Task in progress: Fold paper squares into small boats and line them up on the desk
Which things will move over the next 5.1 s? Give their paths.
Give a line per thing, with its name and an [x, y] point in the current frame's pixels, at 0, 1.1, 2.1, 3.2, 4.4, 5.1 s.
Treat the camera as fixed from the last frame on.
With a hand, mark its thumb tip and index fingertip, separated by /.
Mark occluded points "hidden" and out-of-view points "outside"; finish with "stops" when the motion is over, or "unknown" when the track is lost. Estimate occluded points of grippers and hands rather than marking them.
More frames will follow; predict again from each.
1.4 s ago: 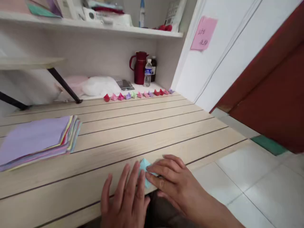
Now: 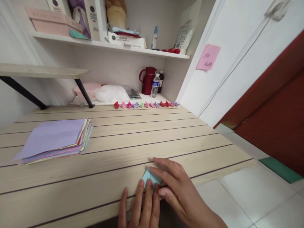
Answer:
light blue folded paper: [151, 177] [154, 192] [153, 187] [155, 186] [151, 190] [165, 180]
left hand: [156, 214]/[157, 191] [144, 200]/[149, 190] [144, 184]/[140, 184] [143, 197]/[151, 179] [131, 219]/[145, 193] unknown
right hand: [157, 192]/[150, 171] [162, 199]/[153, 188] [157, 179]/[159, 179] [166, 176]/[155, 166] [167, 196]/[152, 182] [167, 185]/[163, 190]

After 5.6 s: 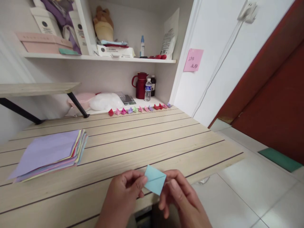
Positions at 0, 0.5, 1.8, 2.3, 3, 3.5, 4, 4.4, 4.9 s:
light blue folded paper: [155, 180] [145, 188] [143, 197] [141, 190] [141, 190] [137, 195] [140, 190] [142, 191] [142, 195]
left hand: [149, 178]/[148, 184] [141, 173]/[143, 181] [136, 214]/[141, 202] [136, 193]/[135, 198] [135, 191]/[133, 193] [127, 211]/[133, 192] outside/[142, 200] [124, 227]/[141, 199] [138, 209]/[141, 202]
right hand: [170, 181]/[161, 181] [152, 208]/[144, 181] [151, 202]/[148, 200] [148, 191]/[149, 195] [144, 187]/[147, 184] [147, 188]/[133, 187] [152, 211]/[143, 190] [163, 208]/[145, 196] [157, 204]/[145, 198]

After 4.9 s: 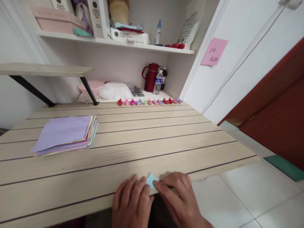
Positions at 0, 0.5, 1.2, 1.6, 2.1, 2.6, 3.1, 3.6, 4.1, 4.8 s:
light blue folded paper: [152, 181] [155, 195] [143, 128] [145, 130] [148, 125] [140, 118] [139, 117] [141, 121] [142, 124] [141, 125]
left hand: [148, 193]/[150, 187] [142, 197]/[150, 188] [144, 123]/[141, 122] [144, 127]/[142, 131] [146, 125]/[144, 132] [140, 122]/[139, 128] [140, 121]/[139, 127] [138, 119]/[134, 116] [142, 121]/[144, 122] [141, 121]/[143, 122]
right hand: [166, 191]/[155, 184] [165, 190]/[161, 195] [143, 129]/[146, 127] [143, 124]/[148, 127] [145, 116]/[150, 123] [145, 113]/[142, 118] [143, 116]/[142, 123] [143, 117]/[142, 123] [143, 120]/[142, 126] [142, 122]/[141, 125]

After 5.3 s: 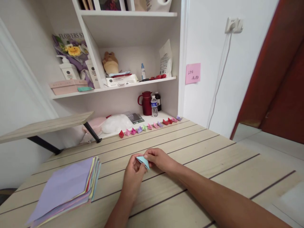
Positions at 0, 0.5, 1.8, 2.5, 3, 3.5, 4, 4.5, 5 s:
light blue folded paper: [143, 162] [142, 161] [141, 160] [139, 160] [137, 160] [138, 159] [142, 157] stops
left hand: [146, 163]/[144, 156] [144, 161]/[138, 152] [140, 165]/[139, 159] [143, 160]/[143, 160] [141, 162]/[140, 162] [143, 162]/[140, 160] [141, 156]/[144, 160] [140, 156]/[141, 165] [139, 156]/[137, 162]
right hand: [142, 157]/[146, 161] [141, 156]/[142, 160] [147, 162]/[141, 158] [141, 158]/[139, 157] [141, 154]/[139, 154] [138, 164]/[139, 156] [139, 163]/[142, 157] [139, 160]/[140, 159] [138, 164]/[142, 161]

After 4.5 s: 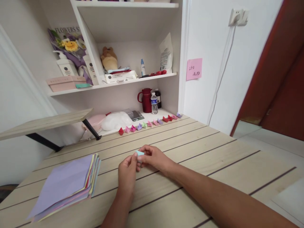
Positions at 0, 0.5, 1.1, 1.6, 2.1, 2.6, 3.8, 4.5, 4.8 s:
left hand: [139, 153]/[141, 162] [138, 153]/[136, 159] [134, 152]/[136, 155] [135, 153]/[136, 156] [135, 153]/[138, 157] [136, 153]/[138, 153] [137, 155]/[136, 156] [139, 157]/[139, 159] [140, 157]/[140, 158]
right hand: [138, 157]/[139, 156] [137, 161]/[141, 158] [140, 147]/[138, 158] [135, 166]/[139, 160] [134, 163]/[141, 164] [135, 158]/[143, 161] [141, 159]/[140, 144] [142, 156]/[139, 148] [144, 156]/[139, 151]

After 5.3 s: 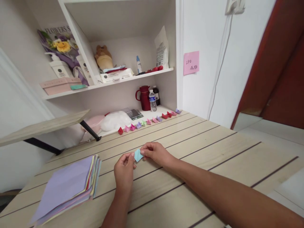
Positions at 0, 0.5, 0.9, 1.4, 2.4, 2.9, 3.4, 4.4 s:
light blue folded paper: [138, 155] [143, 144] [141, 148] [137, 153] [134, 152] [136, 151] [138, 152] [142, 153]
left hand: [135, 152]/[135, 155] [131, 151]/[134, 151] [134, 151]/[138, 158] [135, 151]/[134, 163] [130, 151]/[130, 165] [132, 152]/[132, 165] [136, 151]/[136, 161] [142, 154]/[139, 149]
right hand: [141, 153]/[141, 155] [142, 145]/[147, 148] [142, 148]/[145, 151] [143, 153]/[139, 154] [136, 163]/[135, 141] [136, 162]/[136, 142] [141, 149]/[139, 143] [142, 150]/[141, 146]

